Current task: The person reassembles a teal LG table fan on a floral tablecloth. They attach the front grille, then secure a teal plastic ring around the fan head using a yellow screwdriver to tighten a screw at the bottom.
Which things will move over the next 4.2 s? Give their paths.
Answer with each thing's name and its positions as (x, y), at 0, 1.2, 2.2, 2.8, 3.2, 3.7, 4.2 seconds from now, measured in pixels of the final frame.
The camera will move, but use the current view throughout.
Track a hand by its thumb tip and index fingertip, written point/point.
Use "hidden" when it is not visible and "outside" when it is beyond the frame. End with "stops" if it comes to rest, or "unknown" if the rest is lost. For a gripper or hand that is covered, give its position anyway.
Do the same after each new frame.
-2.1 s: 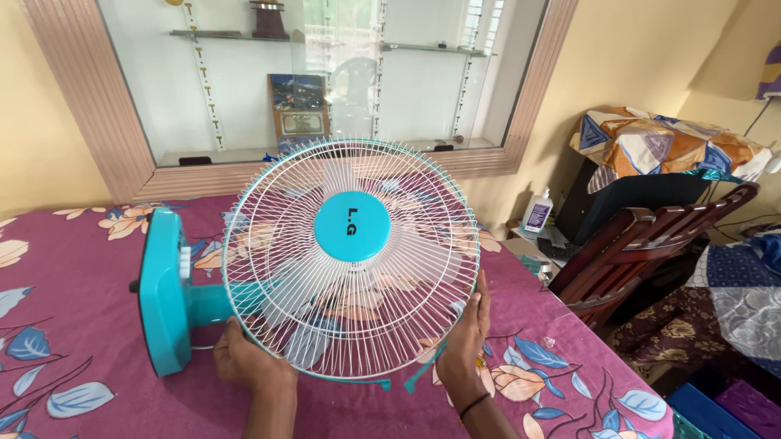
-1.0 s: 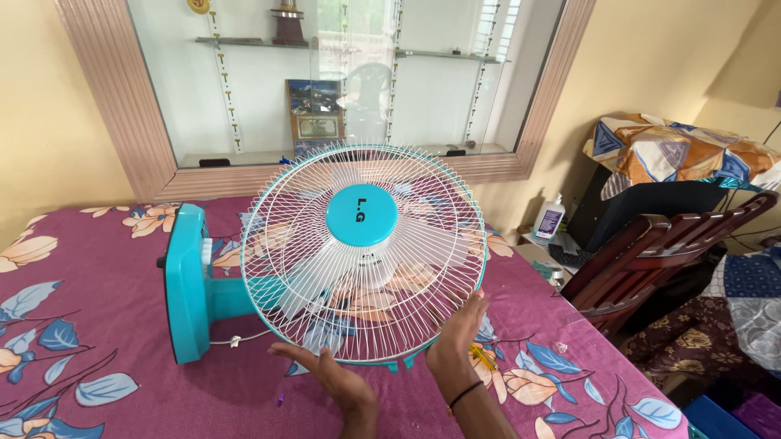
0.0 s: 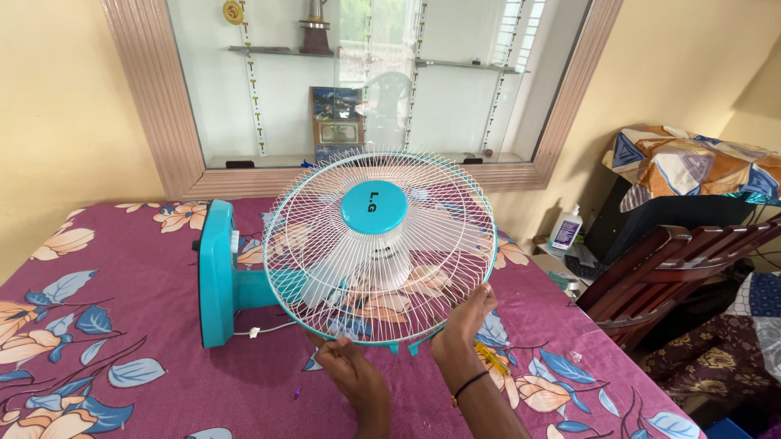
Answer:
teal plastic rim ring: (444, 165) (450, 167) (442, 176) (444, 191) (443, 157) (442, 189) (442, 176)
left hand: (343, 338)/(343, 344) (359, 339)/(311, 336) (366, 334)/(331, 324) (360, 336)/(322, 319) (360, 339)/(307, 318) (358, 338)/(300, 319) (355, 338)/(295, 318)
right hand: (482, 288)/(479, 286) (474, 285)/(483, 276) (479, 283)/(498, 269) (510, 280)/(513, 263) (505, 284)/(494, 283) (508, 277)/(509, 264) (513, 282)/(511, 262)

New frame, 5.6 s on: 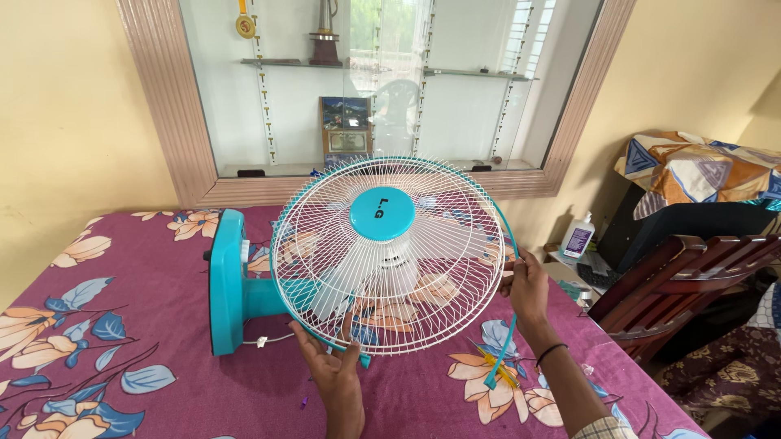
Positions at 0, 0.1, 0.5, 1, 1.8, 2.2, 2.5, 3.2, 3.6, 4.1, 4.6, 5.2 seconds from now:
right hand: (518, 262)/(513, 245) (520, 264)/(516, 246) (533, 269)/(527, 255) (531, 277)/(522, 265) (534, 283)/(529, 265) (528, 287)/(517, 276) (528, 291)/(521, 277) (503, 296)/(501, 279) (497, 294)/(499, 276) stops

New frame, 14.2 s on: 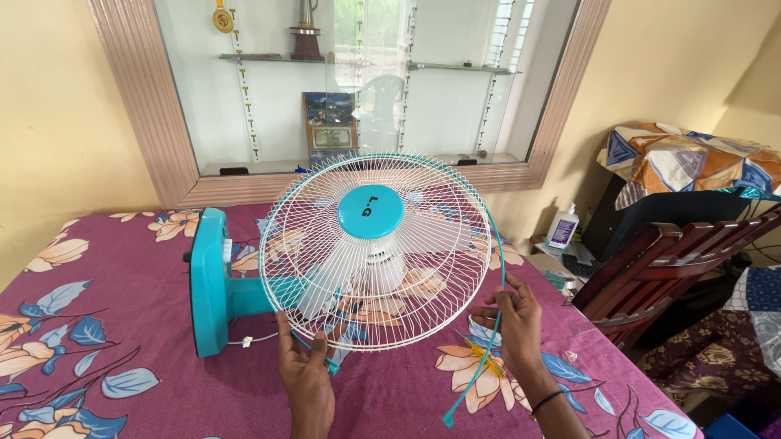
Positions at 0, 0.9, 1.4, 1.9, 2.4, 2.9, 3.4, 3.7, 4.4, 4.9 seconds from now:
white wire front grille with teal LG hub: (372, 243) (372, 243) (372, 242) (372, 242) (359, 240) (364, 241) (365, 242) (368, 245) (377, 252) (387, 255)
teal plastic rim ring: (439, 167) (438, 170) (437, 170) (439, 168) (436, 166) (438, 180) (438, 163) (437, 155) (446, 148) (443, 156)
teal table fan body: (301, 285) (301, 285) (301, 285) (301, 285) (301, 285) (301, 285) (301, 285) (303, 284) (302, 276) (308, 271)
left hand: (321, 334)/(282, 316) (317, 333)/(281, 312) (317, 332)/(282, 309) (315, 332)/(280, 313) (315, 333)/(283, 311) (313, 335)/(283, 315) (313, 336)/(281, 315) (311, 336)/(280, 313) (298, 340)/(275, 309) (299, 336)/(273, 307)
right hand: (501, 289)/(501, 274) (494, 295)/(494, 281) (487, 294)/(490, 278) (477, 291)/(485, 274) (476, 294)/(489, 275) (487, 288)/(495, 268) (494, 294)/(499, 271) (496, 294)/(500, 267) (519, 268)/(517, 252) (513, 272)/(508, 250)

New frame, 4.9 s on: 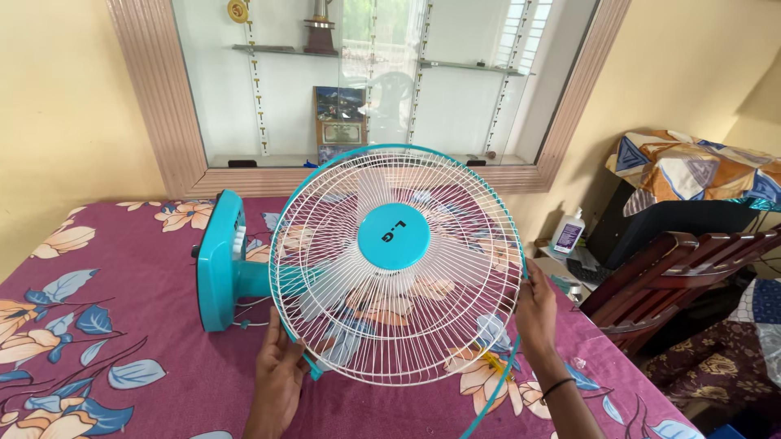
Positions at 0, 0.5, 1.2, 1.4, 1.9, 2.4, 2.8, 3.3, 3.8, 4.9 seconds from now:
right hand: (523, 284)/(519, 260) (525, 262)/(522, 244) (518, 261)/(515, 246) (519, 259)/(516, 252) (518, 269)/(523, 253) (515, 264)/(519, 245) (511, 261)/(510, 241) (511, 260)/(507, 242) (512, 260)/(509, 245) (516, 260)/(515, 247)

